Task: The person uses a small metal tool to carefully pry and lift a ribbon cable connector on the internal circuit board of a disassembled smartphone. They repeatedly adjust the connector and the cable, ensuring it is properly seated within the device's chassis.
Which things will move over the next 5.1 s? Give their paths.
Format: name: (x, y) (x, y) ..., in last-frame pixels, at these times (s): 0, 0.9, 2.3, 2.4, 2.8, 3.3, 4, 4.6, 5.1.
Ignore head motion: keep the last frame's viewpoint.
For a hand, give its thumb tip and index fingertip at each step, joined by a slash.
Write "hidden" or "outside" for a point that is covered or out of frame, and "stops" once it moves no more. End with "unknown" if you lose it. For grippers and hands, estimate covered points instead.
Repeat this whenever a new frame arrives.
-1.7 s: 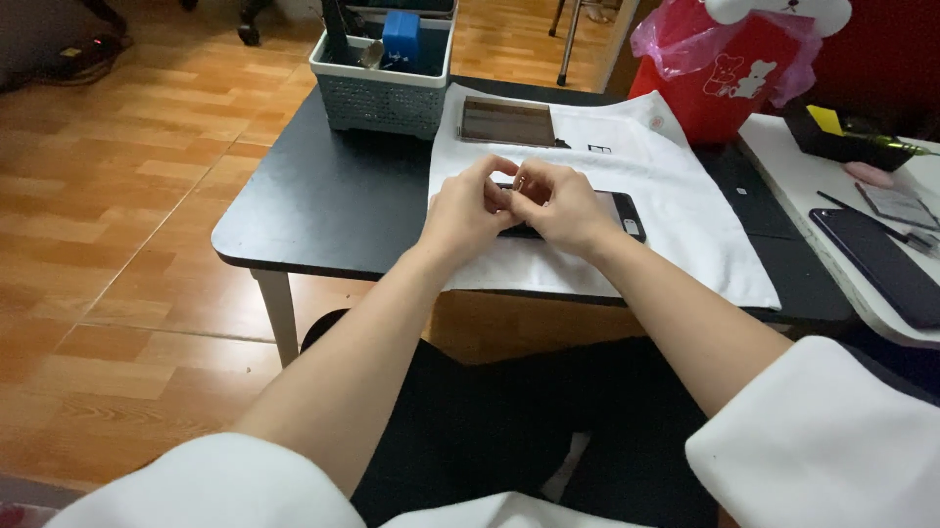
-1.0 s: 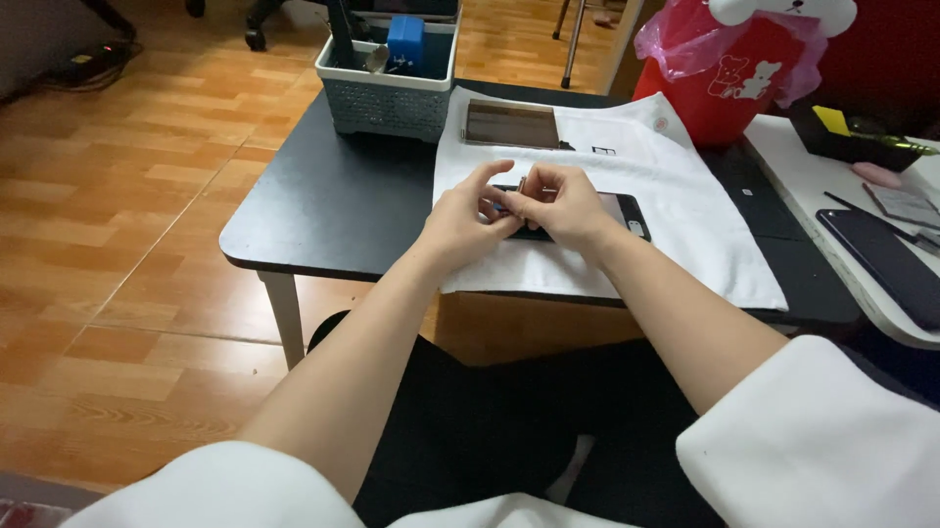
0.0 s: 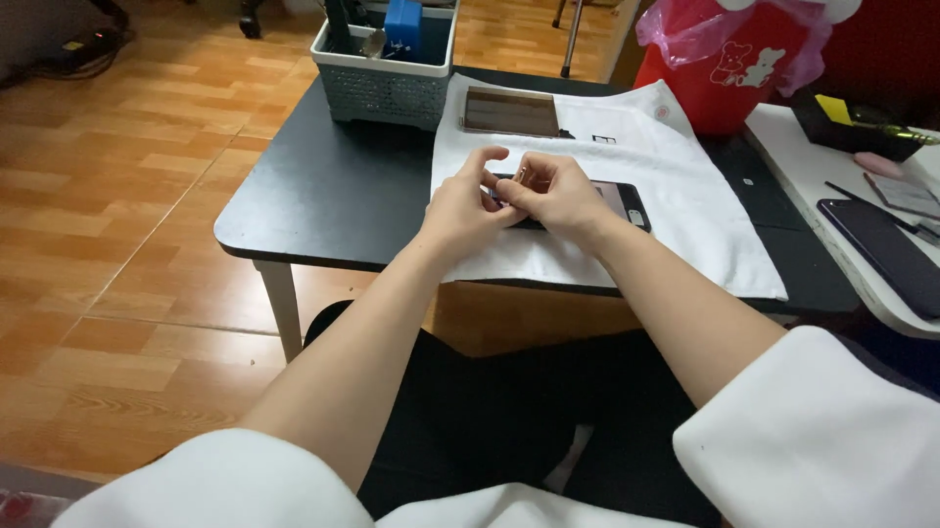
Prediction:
small metal screwdriver: (520, 176) (520, 178) (514, 177) (513, 176) (548, 161) (558, 160) stops
left hand: (520, 214)/(505, 157) (506, 215)/(513, 166) (509, 216)/(514, 170) (505, 213)/(515, 174) (471, 136)/(478, 134) (469, 126)/(475, 119) (483, 130)/(482, 118) (485, 113)/(482, 109) (502, 156)/(505, 158)
right hand: (499, 186)/(511, 195) (499, 189)/(512, 197) (497, 188)/(512, 194) (496, 188)/(517, 195) (527, 156)/(558, 176) (540, 156)/(567, 176) (538, 159)/(564, 179) (539, 157)/(558, 175) (536, 149)/(542, 163)

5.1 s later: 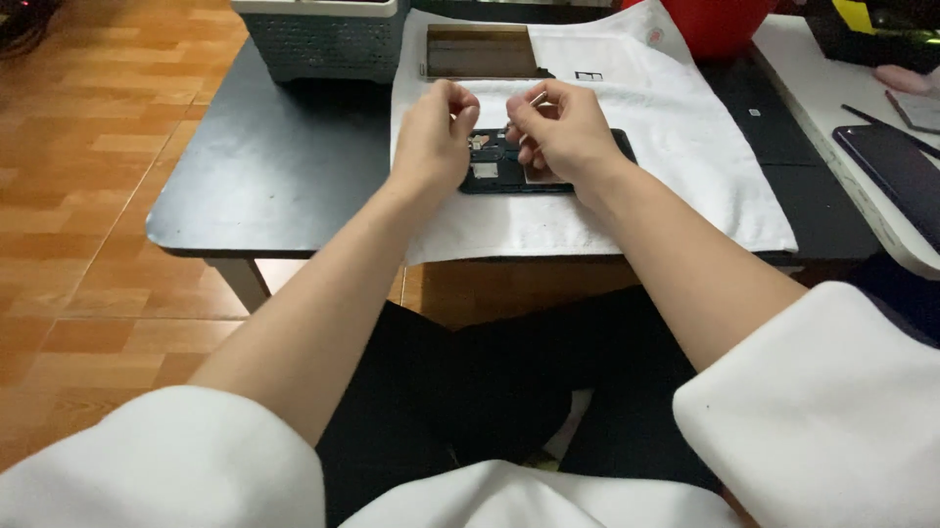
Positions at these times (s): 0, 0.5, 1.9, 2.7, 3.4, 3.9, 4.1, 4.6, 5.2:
left hand: (470, 109)/(474, 111) (472, 124)/(478, 129) (475, 123)/(478, 128) (478, 127)/(480, 135) (486, 140)/(486, 144) (486, 150)/(484, 153) (488, 148)/(485, 155) (480, 144)/(484, 149) (488, 136)/(482, 151)

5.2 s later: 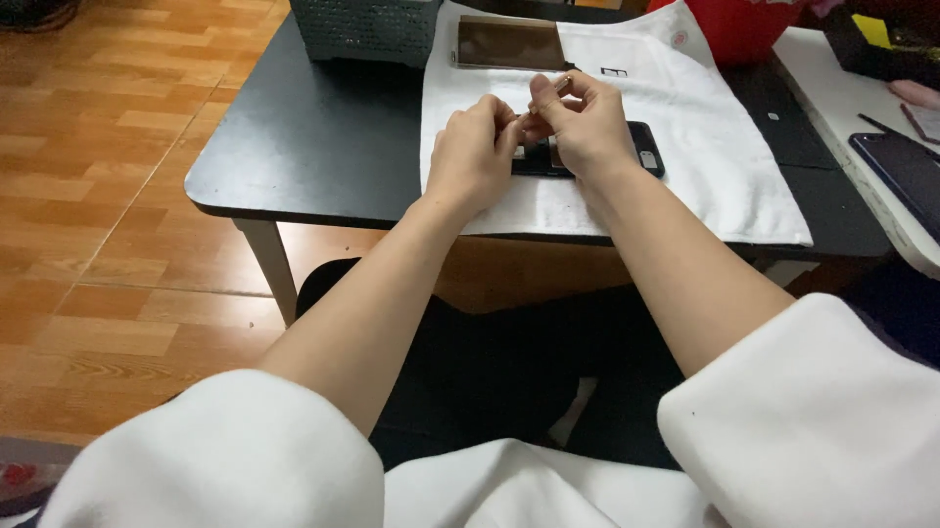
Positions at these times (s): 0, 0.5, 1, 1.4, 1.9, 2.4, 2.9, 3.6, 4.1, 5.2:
small metal screwdriver: (546, 92) (549, 96) (552, 97) (550, 98) (549, 96) (548, 97) (548, 98) (550, 97) (550, 98) (621, 98)
left hand: (517, 120)/(509, 136) (510, 126)/(508, 133) (521, 120)/(511, 133) (514, 127)/(511, 133) (513, 127)/(509, 132) (515, 124)/(509, 132) (513, 126)/(508, 134) (510, 133)/(514, 132) (513, 132)/(510, 133) (565, 60)/(572, 46)
right hand: (528, 72)/(540, 111) (527, 76)/(543, 113) (534, 73)/(544, 107) (535, 74)/(545, 107) (531, 73)/(537, 109) (528, 77)/(537, 111) (529, 74)/(534, 112) (530, 75)/(535, 111) (529, 77)/(535, 111) (599, 87)/(603, 113)

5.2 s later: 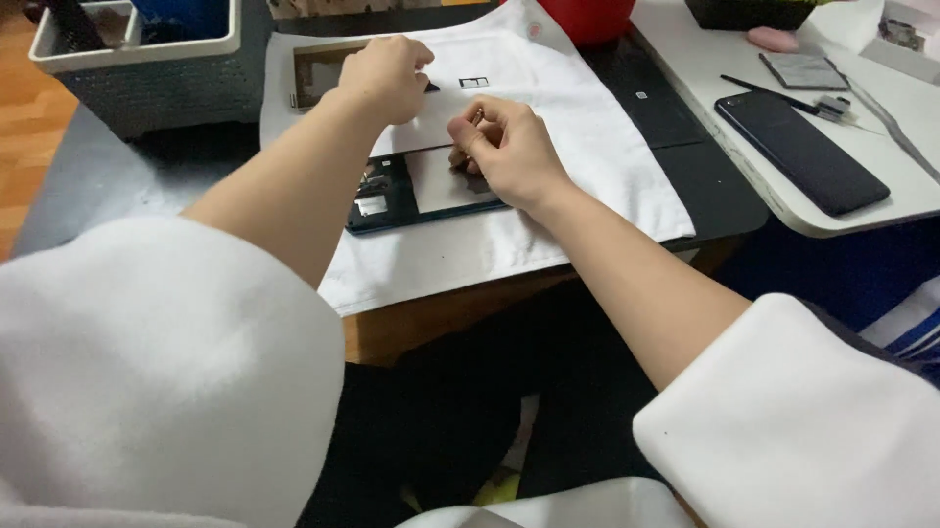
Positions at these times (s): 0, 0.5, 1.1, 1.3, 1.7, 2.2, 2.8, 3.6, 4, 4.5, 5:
small metal screwdriver: (473, 125) (469, 124) (472, 130) (470, 125) (479, 123) (475, 127) (476, 128) (437, 127) (364, 147) stops
small black phone cover piece: (432, 87) (433, 85) (359, 171) (352, 176) (364, 170) (374, 173) (375, 174) (373, 177) hidden hidden hidden
left hand: (422, 77)/(428, 59) (414, 74)/(437, 67) (361, 158)/(360, 134) (352, 161)/(353, 149) (352, 166)/(358, 147) (339, 174)/(367, 164) (332, 167)/(373, 149) (351, 208)/(367, 185) (320, 181)/(316, 139) (327, 184)/(335, 154) (319, 187)/(337, 158)
right hand: (446, 119)/(459, 144) (442, 118)/(456, 143) (446, 120)/(460, 146) (448, 121)/(458, 145) (452, 118)/(459, 134) (449, 118)/(465, 147) (449, 120)/(464, 147) (406, 126)/(419, 146) (336, 141)/(360, 161) (330, 144)/(354, 159) (330, 149)/(351, 164)

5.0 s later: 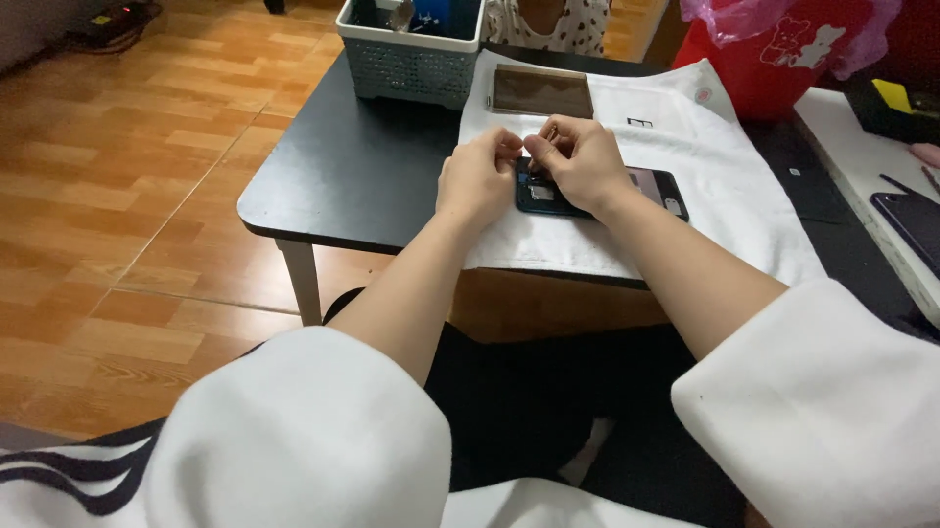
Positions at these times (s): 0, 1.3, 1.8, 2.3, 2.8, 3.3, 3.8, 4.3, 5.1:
small metal screwdriver: (545, 147) (542, 143) (536, 138) (536, 137) (539, 138) (538, 134) (539, 137) (540, 137) (556, 130)
left hand: (501, 164)/(521, 146) (510, 170)/(523, 146) (526, 168)/(530, 130) (531, 166)/(534, 132) (518, 164)/(535, 133) (525, 159)/(533, 126) (516, 163)/(533, 126) (517, 162)/(533, 120) (516, 164)/(535, 151)
right hand: (521, 137)/(530, 154) (520, 145)/(540, 157) (517, 135)/(531, 157) (532, 136)/(530, 130) (526, 140)/(553, 156) (531, 137)/(542, 145) (523, 140)/(548, 151) (529, 139)/(537, 149) (529, 121)/(558, 145)

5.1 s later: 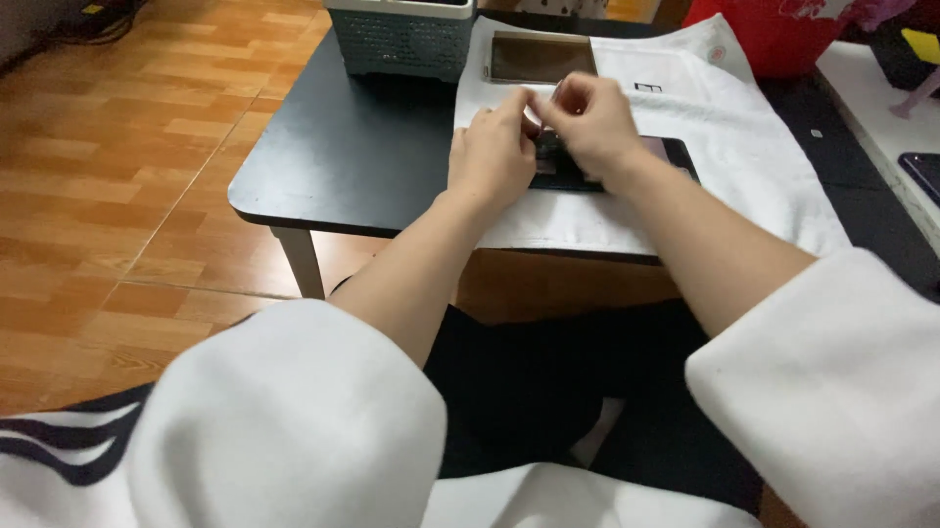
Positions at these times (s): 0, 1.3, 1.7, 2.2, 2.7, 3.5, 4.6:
small metal screwdriver: (555, 103) (615, 114) (615, 113) (616, 115) (614, 114) (613, 115) (563, 103)
left hand: (513, 141)/(533, 126) (491, 72)/(502, 77) (491, 83)/(512, 70) (502, 78)/(518, 61) (497, 84)/(519, 74) (502, 80)/(521, 61) (528, 130)/(523, 112)
right hand: (526, 94)/(557, 119) (600, 99)/(622, 124) (601, 100)/(621, 124) (601, 104)/(622, 126) (600, 104)/(623, 127) (598, 107)/(618, 129) (552, 81)/(560, 111)

